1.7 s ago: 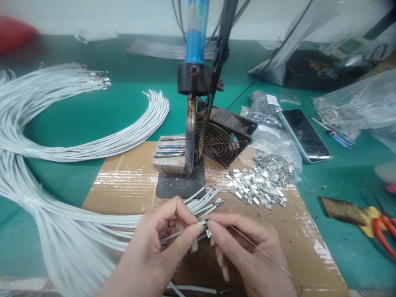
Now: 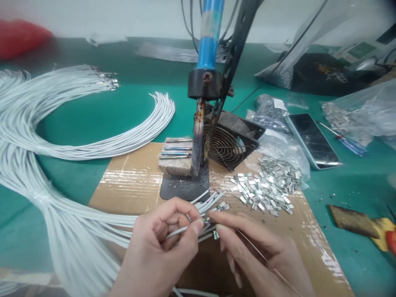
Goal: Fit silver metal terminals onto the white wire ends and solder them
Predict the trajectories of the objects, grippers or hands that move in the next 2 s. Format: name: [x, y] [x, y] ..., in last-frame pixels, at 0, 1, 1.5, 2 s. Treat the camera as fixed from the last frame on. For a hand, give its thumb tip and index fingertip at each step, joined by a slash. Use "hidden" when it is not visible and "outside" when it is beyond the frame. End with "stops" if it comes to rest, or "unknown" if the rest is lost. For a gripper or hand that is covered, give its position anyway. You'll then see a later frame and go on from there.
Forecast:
silver metal terminal: [207, 221] [216, 223] [208, 229] [213, 223]
left hand: [211, 224]/[198, 230] [204, 218]/[198, 227] [207, 221]/[196, 228] [209, 224]/[198, 232]
right hand: [214, 225]/[205, 211] [214, 215]/[215, 220] unknown

